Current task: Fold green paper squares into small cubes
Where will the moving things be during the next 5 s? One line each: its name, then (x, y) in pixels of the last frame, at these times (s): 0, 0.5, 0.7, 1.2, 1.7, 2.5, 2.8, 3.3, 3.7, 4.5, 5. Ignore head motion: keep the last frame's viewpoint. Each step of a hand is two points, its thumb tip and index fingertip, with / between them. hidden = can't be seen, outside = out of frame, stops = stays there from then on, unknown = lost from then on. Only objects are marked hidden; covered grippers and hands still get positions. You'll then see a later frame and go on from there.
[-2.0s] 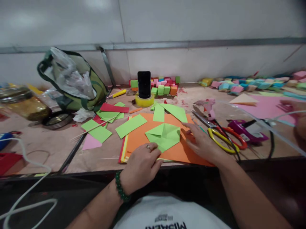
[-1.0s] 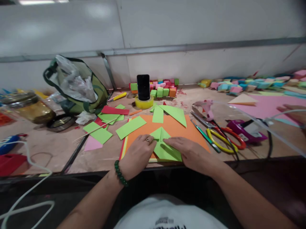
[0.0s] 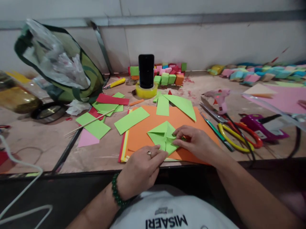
folded green origami paper: (164, 137) (164, 137) (164, 137) (166, 136) (167, 137) (167, 138) (169, 139) (169, 139) (169, 138) (170, 140) (168, 141)
left hand: (157, 162)/(169, 156) (159, 161)/(169, 158) (159, 161)/(169, 158) (160, 164)/(170, 158) (159, 166)/(170, 161) (166, 163)/(175, 156) (162, 167)/(170, 166) (166, 166)/(172, 164) (175, 164)/(179, 152) (172, 165)/(171, 156) (164, 133)/(155, 126)
right hand: (174, 141)/(178, 142) (173, 140)/(178, 144) (173, 140)/(178, 143) (175, 142)/(177, 129) (185, 137)/(184, 128) (189, 149)/(177, 149) (199, 147)/(186, 144) (193, 148)/(184, 145) (190, 149)/(181, 146) (197, 148)/(188, 143) (181, 147)/(176, 143)

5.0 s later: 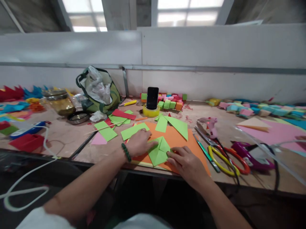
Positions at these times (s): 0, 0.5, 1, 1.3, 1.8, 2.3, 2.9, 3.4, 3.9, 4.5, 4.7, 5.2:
folded green origami paper: (159, 151) (164, 135) (159, 124) (157, 122) (156, 124) (156, 123) (158, 127) (162, 122) (163, 122) (162, 122) stops
left hand: (157, 144)/(152, 138) (164, 132)/(160, 130) (161, 126)/(163, 121) (157, 124)/(159, 121) unknown
right hand: (170, 158)/(167, 155) (172, 135)/(171, 124) (164, 123)/(166, 117) (169, 126)/(165, 114) (167, 127)/(157, 123) (167, 128)/(159, 129) (162, 133)/(157, 131) (166, 123)/(163, 123) (165, 122)/(166, 119) (164, 124)/(164, 124) (164, 125)/(164, 123) (163, 127)/(163, 126)

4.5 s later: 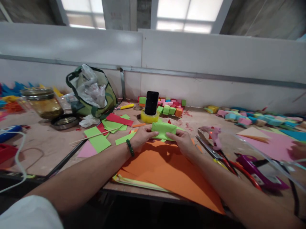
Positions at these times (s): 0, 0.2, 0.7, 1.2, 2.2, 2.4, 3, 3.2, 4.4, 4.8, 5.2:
folded green origami paper: (164, 131) (163, 131) (162, 133) (162, 134) (162, 133) (162, 133) (161, 135) stops
left hand: (162, 133)/(161, 130) (161, 132)/(161, 130) (159, 133)/(160, 131) (156, 133)/(160, 131) (158, 132)/(160, 131) (156, 133)/(160, 131) (151, 129)/(156, 134) (155, 127)/(158, 134) (160, 138)/(160, 135) (160, 138)/(160, 134) (157, 137)/(157, 133)
right hand: (166, 134)/(165, 133) (166, 134)/(165, 132) (165, 137)/(164, 135) (165, 137)/(163, 132) (166, 136)/(164, 132) (166, 136)/(164, 132) (167, 139)/(162, 136) (166, 140)/(161, 137) (165, 140)/(160, 131) (165, 139)/(160, 132) (168, 136)/(162, 134)

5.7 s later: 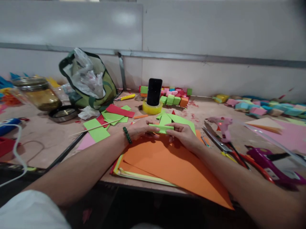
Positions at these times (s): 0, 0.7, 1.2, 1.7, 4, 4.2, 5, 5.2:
folded green origami paper: (161, 128) (162, 129) (162, 129) (163, 129) (161, 128) (164, 136) (161, 122) (161, 122)
left hand: (162, 131)/(161, 127) (162, 136)/(162, 132) (161, 136)/(163, 132) (162, 137)/(163, 130) (160, 134)/(164, 122) (163, 140)/(168, 125) (159, 120)/(157, 122) (160, 120)/(157, 122)

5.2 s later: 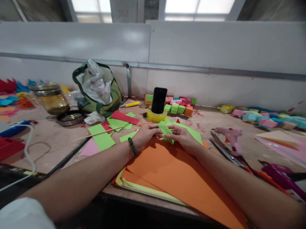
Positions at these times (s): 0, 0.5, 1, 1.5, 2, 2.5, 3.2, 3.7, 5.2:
folded green origami paper: (165, 130) (165, 131) (165, 132) (163, 132) (163, 132) (163, 138) (161, 137) (162, 136) (163, 143)
left hand: (165, 129)/(162, 131) (162, 129)/(162, 132) (161, 127)/(158, 132) (166, 136)/(163, 136) (164, 137)/(162, 136) (166, 139)/(164, 143) (170, 139)/(168, 143) (171, 139)/(170, 139) (171, 144)/(172, 145)
right hand: (165, 135)/(166, 129) (165, 136)/(165, 129) (166, 134)/(166, 128) (166, 134)/(166, 130) (167, 134)/(167, 129) (169, 141)/(165, 129) (178, 121)/(175, 130) (174, 135)/(174, 137) (165, 133)/(168, 139)

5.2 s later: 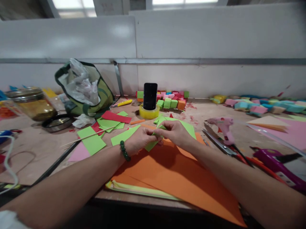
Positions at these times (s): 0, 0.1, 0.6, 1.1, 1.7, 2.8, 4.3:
folded green origami paper: (154, 140) (154, 140) (156, 143) (162, 132) (157, 127) (163, 136) (163, 141)
left hand: (163, 139)/(163, 141) (163, 139)/(164, 141) (164, 134)/(163, 140) (165, 135)/(162, 140) (150, 119)/(147, 121) (163, 129)/(157, 134) (165, 137)/(161, 141)
right hand: (155, 129)/(159, 135) (155, 129)/(159, 134) (156, 127)/(160, 134) (163, 118)/(168, 125) (160, 131)/(165, 133) (160, 122)/(163, 128) (156, 127)/(161, 132)

